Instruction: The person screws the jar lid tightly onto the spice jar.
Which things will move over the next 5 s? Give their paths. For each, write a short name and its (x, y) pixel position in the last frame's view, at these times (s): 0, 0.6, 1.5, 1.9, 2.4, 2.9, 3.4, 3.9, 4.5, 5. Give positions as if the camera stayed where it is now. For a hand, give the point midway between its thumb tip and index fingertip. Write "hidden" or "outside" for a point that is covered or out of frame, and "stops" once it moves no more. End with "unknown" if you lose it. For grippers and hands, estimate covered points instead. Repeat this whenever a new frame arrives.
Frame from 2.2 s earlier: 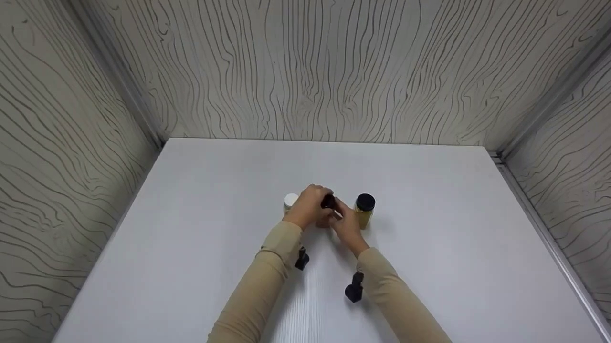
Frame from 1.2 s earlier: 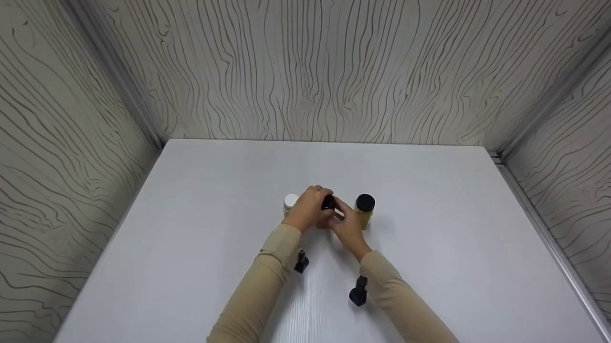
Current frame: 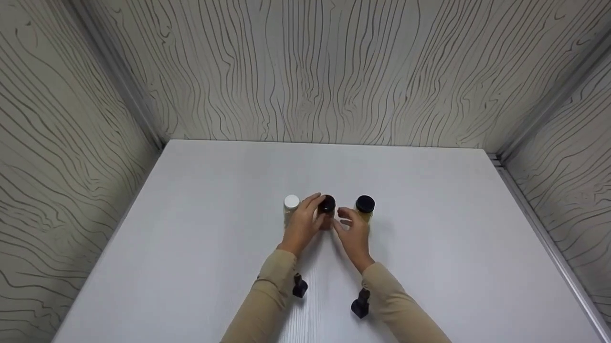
left hand: (332, 213) (326, 220) (315, 232) (309, 240) (305, 244) (303, 245) (301, 250) (304, 259) (301, 260) (300, 256)
right hand: (343, 223) (339, 229) (324, 234) (316, 233) (310, 229) (305, 224) (303, 219) stops

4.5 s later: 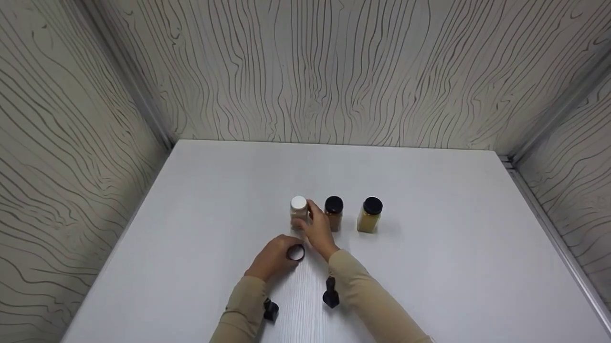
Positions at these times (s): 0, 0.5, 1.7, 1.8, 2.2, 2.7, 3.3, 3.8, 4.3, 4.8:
black jar lid: (296, 252) (294, 250) (292, 245) (292, 245) (292, 244) (291, 243) (291, 243) (290, 243) (290, 241) (285, 232)
left hand: (308, 261) (306, 257) (306, 252) (305, 252) (305, 251) (305, 252) (304, 252) (303, 252) (302, 250) (296, 242)

